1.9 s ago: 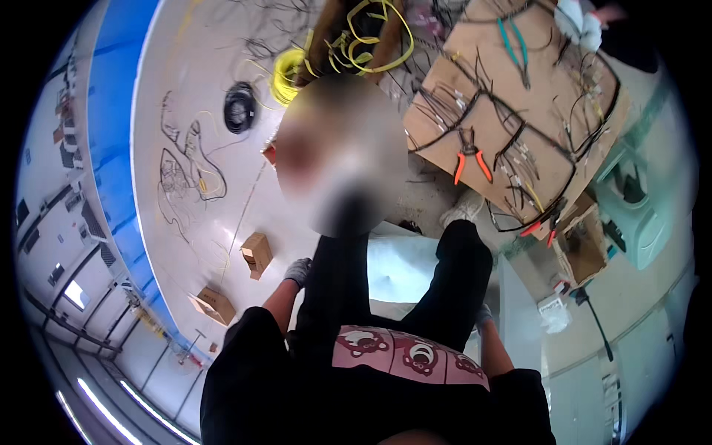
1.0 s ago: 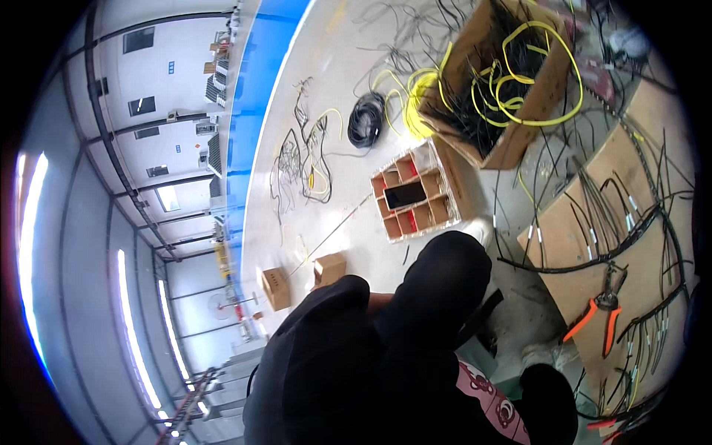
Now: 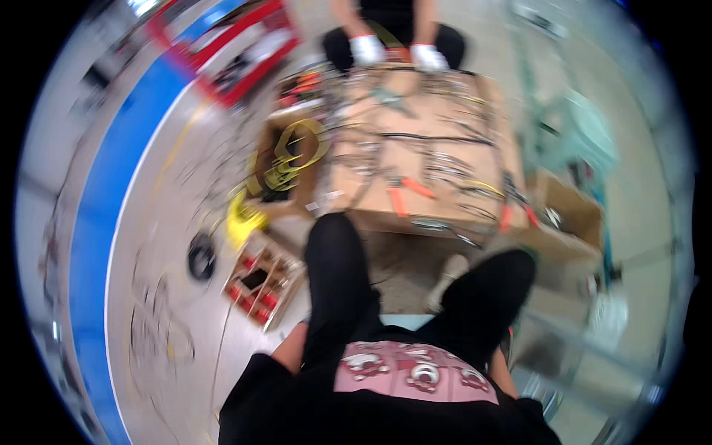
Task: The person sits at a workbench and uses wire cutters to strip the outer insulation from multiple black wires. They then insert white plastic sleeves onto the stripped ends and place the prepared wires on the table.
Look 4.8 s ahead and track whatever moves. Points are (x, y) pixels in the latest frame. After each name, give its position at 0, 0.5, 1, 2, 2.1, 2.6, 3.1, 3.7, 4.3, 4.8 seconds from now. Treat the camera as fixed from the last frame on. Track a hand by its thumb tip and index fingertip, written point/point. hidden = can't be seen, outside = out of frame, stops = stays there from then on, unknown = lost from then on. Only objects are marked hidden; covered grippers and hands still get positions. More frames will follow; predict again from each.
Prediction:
orange-handled wire stripper: (397, 185) (397, 185) (397, 185) (460, 264) (465, 272) (563, 237) (539, 208) (519, 219) hidden hidden
red-handled cable cutters: (513, 200) (513, 200) (513, 200) (513, 200) (513, 200) (513, 200) (513, 200) (513, 200) (518, 274) (500, 269)
black wiring harness: (428, 139) (428, 139) (428, 139) (428, 139) (428, 139) (428, 139) (428, 139) (440, 136) (446, 137) (457, 138)
left hand: (317, 305)/(316, 303) (290, 231)/(289, 223) (411, 212)/(405, 216) (437, 298)/(431, 290) (450, 308)/(447, 296) (452, 257)/(452, 256) (459, 239)/(458, 237) (456, 238)/(459, 232) (462, 234)/(463, 231) (482, 238)/(484, 234)
right hand: (486, 321)/(481, 320) (555, 258)/(555, 253) (495, 260)/(496, 254) (435, 278)/(459, 260) (447, 279)/(460, 266) (545, 240)/(547, 237) (533, 222)/(544, 215) (511, 223)/(513, 224) (504, 286)/(506, 288) (518, 301)/(521, 301)

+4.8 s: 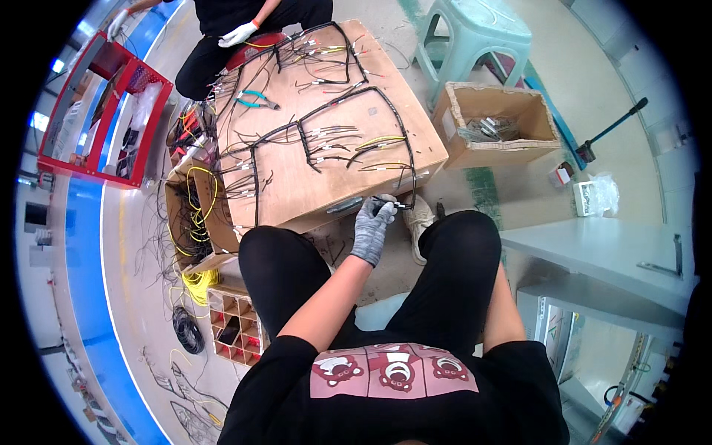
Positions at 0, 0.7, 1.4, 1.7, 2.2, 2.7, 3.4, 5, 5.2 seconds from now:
orange-handled wire stripper: hidden (425, 128) (444, 110) (451, 116) (456, 113) (403, 116) (428, 135) stops
left hand: (390, 204)/(390, 199) (344, 190)/(347, 173) (376, 212)/(372, 206) (374, 136)/(378, 137) (386, 127)/(392, 124) (404, 133)/(401, 130) (403, 123)/(405, 120) stops
right hand: (479, 232)/(483, 230) (411, 145)/(415, 135) (430, 122)/(437, 111) (437, 122)/(446, 109) (445, 123)/(452, 109) (405, 123)/(411, 100) (437, 146)/(442, 127) (434, 150)/(441, 134) (434, 147)/(441, 133)

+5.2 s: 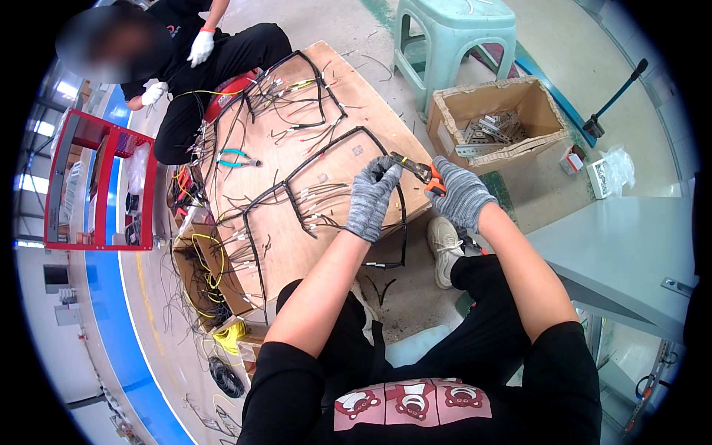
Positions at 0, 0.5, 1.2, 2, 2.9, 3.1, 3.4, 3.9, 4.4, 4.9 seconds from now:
orange-handled wire stripper: (427, 175) (462, 135) (431, 143) (423, 168) (422, 169) (422, 169) (423, 177) (441, 144) (434, 151) (423, 159)
left hand: (397, 168)/(398, 164) (393, 166)/(397, 161) (382, 156)/(386, 158) (392, 169)/(397, 166) (392, 170)/(398, 163) (391, 170)/(398, 164) (391, 165)/(397, 163) (384, 159)/(387, 149) (385, 157)/(386, 156) (400, 167)/(391, 169)
right hand: (434, 190)/(439, 170) (444, 161)/(438, 153) (425, 160)/(427, 145) (442, 179)/(439, 159) (441, 181)/(439, 162) (441, 181)/(439, 162) (424, 194)/(424, 181) (431, 163)/(430, 155) (438, 168)/(442, 145) (430, 178)/(434, 153)

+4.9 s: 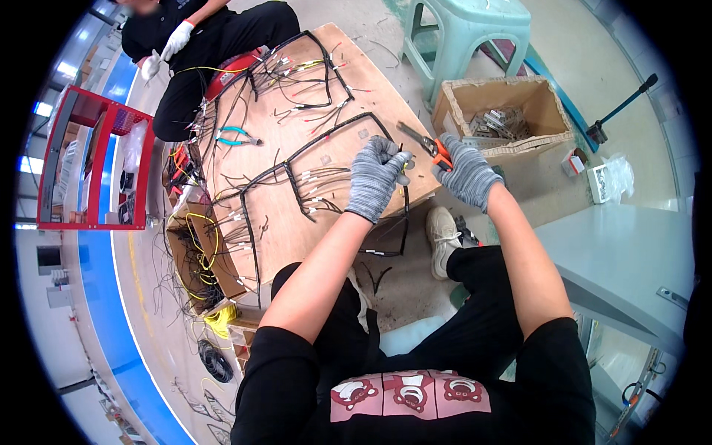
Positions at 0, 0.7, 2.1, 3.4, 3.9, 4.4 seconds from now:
orange-handled wire stripper: (432, 148) (434, 135) (431, 165) (490, 144) (441, 166) (430, 171)
left hand: (408, 154)/(399, 155) (408, 156)/(408, 156) (400, 150)/(403, 150) (395, 228)/(387, 217) (401, 250)/(397, 240) (374, 187)/(371, 183)
right hand: (437, 167)/(443, 143) (428, 153)/(431, 136) (430, 184)/(430, 172) (468, 154)/(467, 148) (439, 176)/(455, 155) (418, 171)/(433, 144)

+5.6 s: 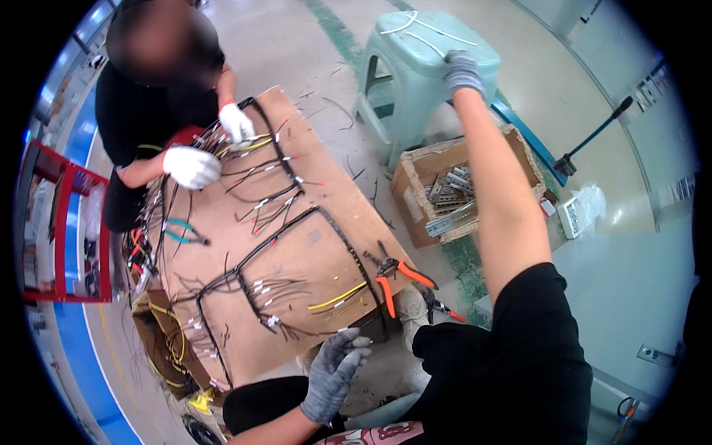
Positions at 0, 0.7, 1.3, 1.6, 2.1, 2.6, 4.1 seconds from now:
white plastic sleeve tubing: (429, 43) (280, 399) (276, 373) (266, 355) (302, 415) (256, 319) (273, 295)
left hand: (357, 355)/(355, 335) (331, 365)/(336, 355) (322, 341)/(323, 333) (315, 323)/(318, 316) (310, 348)/(312, 337) (288, 290)/(290, 285) (311, 273)/(311, 273)
right hand: (449, 62)/(451, 56) (362, 340)/(358, 333) (330, 290)/(331, 280) (329, 291)/(330, 279) (332, 294)/(329, 280) (329, 285)/(327, 269) (335, 262)/(334, 259)

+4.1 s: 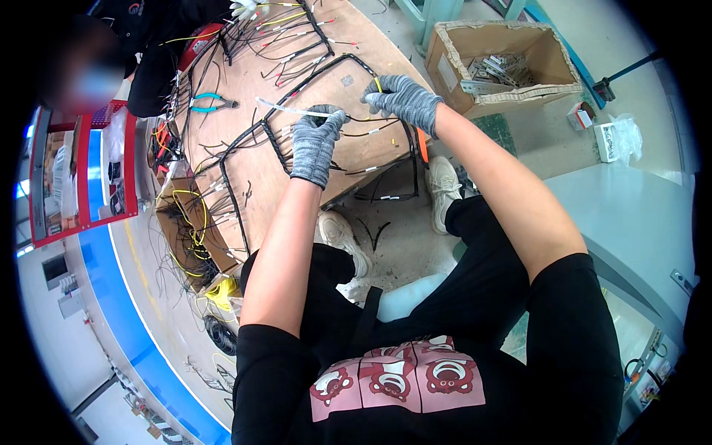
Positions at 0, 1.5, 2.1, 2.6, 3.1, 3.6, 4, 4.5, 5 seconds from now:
white plastic sleeve tubing: (298, 111) (292, 103) (291, 99) (293, 99) (268, 93) (328, 117) (332, 121) (340, 103) (343, 94)
left hand: (341, 111)/(341, 112) (331, 107)/(334, 110) (333, 109)/(333, 111) (335, 108)/(335, 111) (300, 101)/(313, 111) (309, 150)/(321, 151) (310, 149)/(321, 154) (326, 116)/(327, 107) (347, 100)/(348, 99)
right hand: (367, 98)/(366, 99) (361, 117)/(362, 109) (362, 117)/(363, 111) (361, 118)/(363, 111) (364, 119)/(365, 110) (365, 101)/(360, 92) (362, 97)/(359, 95) (364, 92)/(364, 94) (357, 101)/(355, 96)

